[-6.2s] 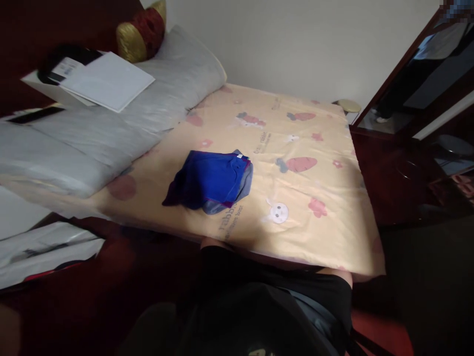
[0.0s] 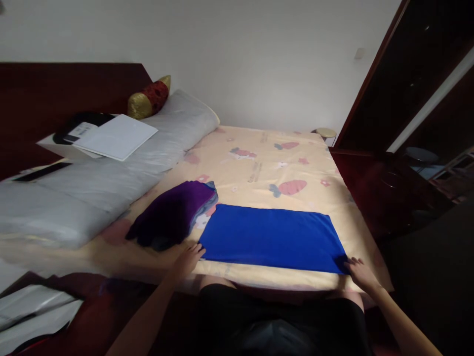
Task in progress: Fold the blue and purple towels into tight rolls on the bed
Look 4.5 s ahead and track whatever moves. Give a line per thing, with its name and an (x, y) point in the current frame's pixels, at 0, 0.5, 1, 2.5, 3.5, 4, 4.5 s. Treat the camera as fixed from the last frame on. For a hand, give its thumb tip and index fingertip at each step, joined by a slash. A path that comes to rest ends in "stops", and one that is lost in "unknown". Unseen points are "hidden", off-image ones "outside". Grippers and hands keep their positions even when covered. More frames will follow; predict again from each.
left hand: (196, 256)/(206, 253) (206, 257)/(213, 251) (236, 249)/(233, 237) (257, 220)/(258, 209) (254, 219)/(255, 210) (238, 219)/(238, 208) (208, 255)/(212, 243)
right hand: (354, 268)/(343, 265) (348, 264)/(340, 259) (304, 253)/(308, 242) (269, 224)/(269, 213) (286, 221)/(288, 212) (304, 224)/(310, 214) (320, 259)/(326, 244)

